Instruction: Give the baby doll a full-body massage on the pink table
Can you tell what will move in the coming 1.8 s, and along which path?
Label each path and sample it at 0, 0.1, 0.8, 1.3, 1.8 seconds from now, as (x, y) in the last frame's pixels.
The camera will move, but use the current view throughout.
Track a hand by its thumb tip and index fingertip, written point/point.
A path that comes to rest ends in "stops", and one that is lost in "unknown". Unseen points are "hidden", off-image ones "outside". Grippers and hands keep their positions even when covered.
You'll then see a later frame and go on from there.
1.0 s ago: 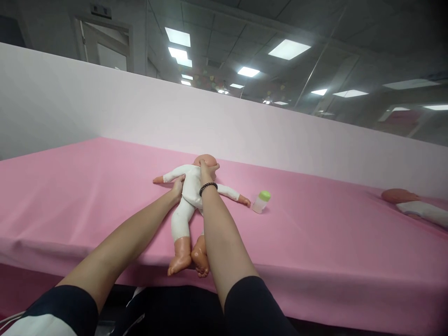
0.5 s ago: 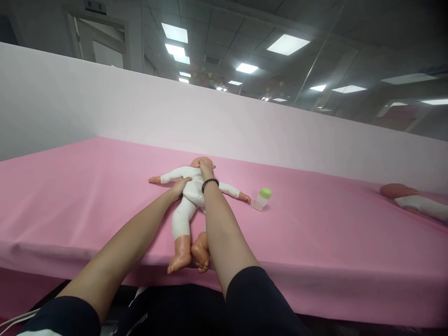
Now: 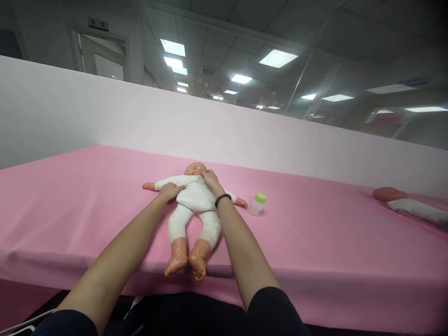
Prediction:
left hand: (187, 184)/(180, 188) (184, 186)/(179, 188) (198, 180)/(202, 178) (197, 183)/(199, 179) (195, 188)/(196, 189)
right hand: (201, 170)/(204, 173) (202, 176)/(202, 176) (202, 180)/(197, 182) (201, 185)/(198, 185) (200, 187)/(197, 189)

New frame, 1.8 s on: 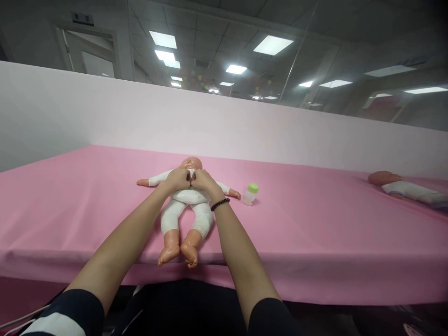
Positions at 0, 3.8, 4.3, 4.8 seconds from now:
left hand: (189, 182)/(190, 184) (190, 180)/(192, 179) (191, 177)/(193, 176) (189, 175)/(191, 174)

